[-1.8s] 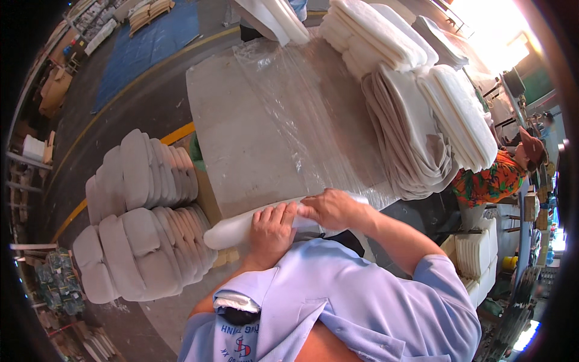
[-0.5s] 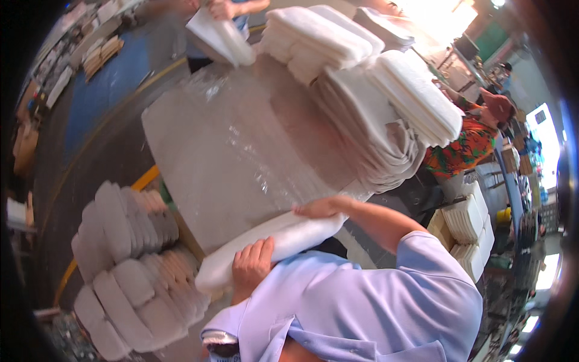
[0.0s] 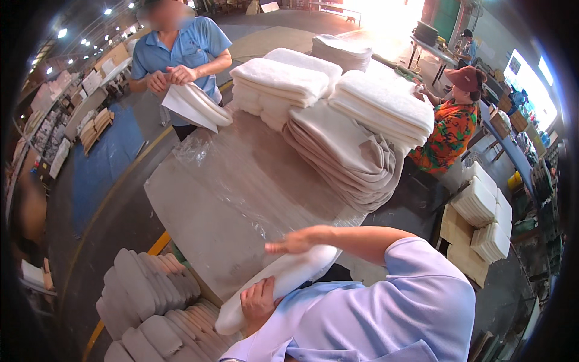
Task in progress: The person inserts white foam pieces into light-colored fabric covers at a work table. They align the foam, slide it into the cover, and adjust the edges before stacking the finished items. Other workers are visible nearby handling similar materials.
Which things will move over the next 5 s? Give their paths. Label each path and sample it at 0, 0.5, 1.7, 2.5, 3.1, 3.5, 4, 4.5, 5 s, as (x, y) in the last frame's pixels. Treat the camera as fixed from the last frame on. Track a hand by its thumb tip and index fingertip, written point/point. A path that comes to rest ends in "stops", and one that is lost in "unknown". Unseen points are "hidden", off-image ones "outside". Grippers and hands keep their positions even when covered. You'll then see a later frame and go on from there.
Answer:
white foam pad: (276, 274) (282, 269) (263, 294) stops
light gray fabric cover: (344, 140) (340, 135) (243, 223) (235, 240) (249, 222) (256, 226) (266, 235) (282, 269) (253, 258)
left hand: (286, 296)/(271, 278) (277, 293)/(264, 276) (250, 276)/(229, 255) (211, 241)/(204, 224) (226, 261)/(229, 246) (225, 254)/(239, 229) (233, 263)/(235, 235) (229, 291)/(236, 276) (208, 299)/(218, 294)
right hand: (264, 248)/(271, 248) (306, 141)/(314, 137) (276, 196)/(266, 193) (255, 198)/(256, 195) (273, 167)/(268, 172) (287, 179)/(282, 183) (292, 194)/(288, 186) (200, 248)/(202, 250) (221, 281)/(229, 279)

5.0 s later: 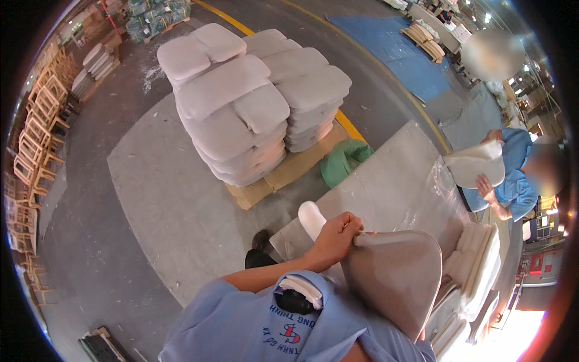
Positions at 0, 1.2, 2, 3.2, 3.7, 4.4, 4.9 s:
light gray fabric cover: (394, 276) (349, 243) (327, 251) (367, 237) (319, 238) (348, 285) (343, 283)
left hand: (359, 219)/(360, 230) (298, 206)/(301, 210) (297, 223)/(304, 205) (318, 216)/(321, 213) (293, 184)/(295, 181) (318, 275)/(332, 271) (325, 262)/(335, 257)
right hand: (369, 233)/(362, 235) (331, 199)/(322, 202) (394, 285)/(385, 268) (404, 300)/(406, 298) (341, 295)/(351, 296) (334, 301)/(340, 300) (369, 292)/(361, 286)

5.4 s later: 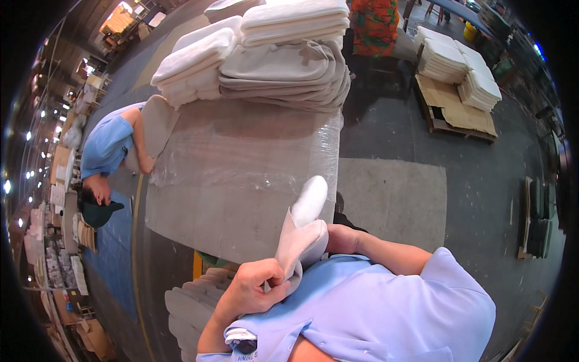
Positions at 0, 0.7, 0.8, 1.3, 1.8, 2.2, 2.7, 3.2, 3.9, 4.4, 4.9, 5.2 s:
white foam pad: (309, 201) (309, 201) (309, 201) (309, 201) (309, 201) (309, 201) (309, 201) (310, 189) (312, 175) hidden hidden hidden
light gray fabric cover: (299, 249) (287, 258) (284, 260) (278, 266) (278, 269) (276, 266) (275, 261) (280, 250) (288, 222) (289, 223) (302, 235) (305, 238)
left hand: (287, 288)/(277, 286) (290, 244)/(297, 235) (290, 245)/(290, 240) (309, 234)/(310, 240) (307, 244)/(308, 242) (309, 234)/(297, 235) (308, 223)/(299, 221) (302, 210)/(315, 196) (313, 181)/(315, 176) (314, 182)/(315, 187) (338, 196)/(337, 201) (344, 199)/(341, 201)
right hand: (314, 221)/(298, 232) (318, 224)/(318, 222) (315, 224)/(315, 220) (314, 217)/(307, 215) (315, 248)/(300, 242) (316, 235)/(322, 232) (311, 230)/(309, 234) (314, 216)/(318, 212) (316, 182)/(312, 182) (318, 182)/(310, 189) (340, 199)/(336, 208) (346, 204)/(346, 215)

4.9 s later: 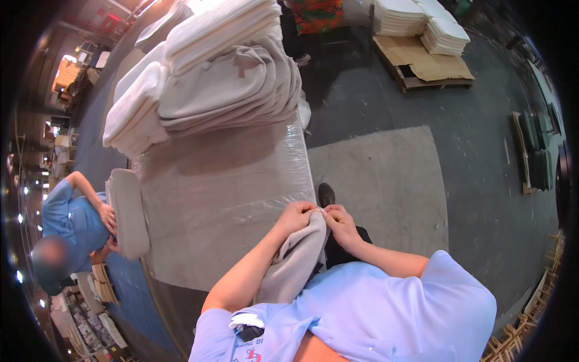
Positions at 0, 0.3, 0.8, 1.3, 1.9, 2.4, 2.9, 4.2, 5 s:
light gray fabric cover: (294, 261) (297, 262) (299, 264) (307, 267) (327, 264) (323, 263) (312, 266) (245, 273) (300, 279)
left hand: (320, 211)/(321, 215) (327, 212)/(325, 214) (333, 215)/(322, 222) (338, 212)/(330, 214) (333, 211)/(333, 210) (299, 229)/(298, 235) (287, 254)/(283, 258) (268, 286)/(265, 276) (276, 248)/(279, 253)
right hand: (324, 214)/(322, 221) (331, 217)/(335, 226) (338, 204)/(332, 220) (344, 195)/(335, 207) (333, 200)/(331, 204) (337, 192)/(334, 205) (330, 193)/(325, 207) (241, 290)/(224, 272) (317, 303)/(313, 286)

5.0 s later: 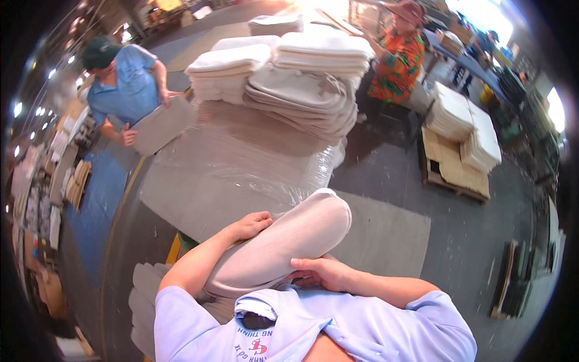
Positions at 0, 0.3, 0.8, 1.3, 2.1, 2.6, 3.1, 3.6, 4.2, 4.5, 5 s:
white foam pad: (321, 193) (310, 228) (302, 231) (302, 232) (301, 229) (312, 228) (326, 220) (326, 228) (324, 232) (320, 231) (324, 234)
light gray fabric cover: (280, 249) (277, 263) (273, 265) (279, 265) (281, 264) (271, 252) (286, 249) (297, 259) (289, 253) (281, 247) (289, 255)
left hand: (273, 220)/(272, 227) (269, 243)/(266, 243) (294, 242)/(289, 246) (289, 246)/(289, 244) (298, 237)/(296, 237) (277, 233)/(275, 237) (297, 229)/(294, 237) (309, 227)/(300, 231) (311, 222)/(306, 226) (310, 220)/(303, 226) (314, 224)/(309, 224)
right hand: (293, 262)/(289, 258) (307, 281)/(306, 277) (310, 238)/(312, 236) (316, 238)/(315, 239) (308, 227)/(309, 229) (310, 245)/(304, 244) (337, 235)/(322, 232) (329, 236)/(311, 234) (328, 242)/(312, 242) (319, 239)/(304, 242) (313, 239)/(314, 241)

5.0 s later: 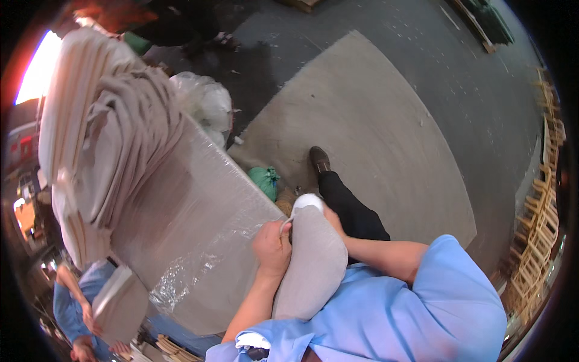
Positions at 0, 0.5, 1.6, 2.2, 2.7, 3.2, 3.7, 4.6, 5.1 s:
white foam pad: (308, 201) (302, 216) (314, 213) (318, 208) hidden hidden hidden hidden hidden
light gray fabric cover: (310, 264) (316, 273) (323, 272) (325, 271) (326, 265) (325, 266) (313, 266) (306, 263) (314, 264)
left hand: (288, 223)/(285, 227) (298, 231)/(300, 225) (312, 224)/(310, 220) (320, 217)/(314, 219) (319, 204)/(314, 209) (319, 205)/(316, 212) (317, 236)/(321, 217) (296, 219)/(307, 215) (291, 215)/(295, 205)
right hand: (305, 211)/(308, 207) (309, 212)/(309, 209) (321, 218)/(326, 216) (325, 217)/(329, 213) (322, 198)/(330, 201) (321, 207)/(325, 211) (320, 201)/(312, 210) (349, 168)/(321, 170) (334, 177)/(302, 191)

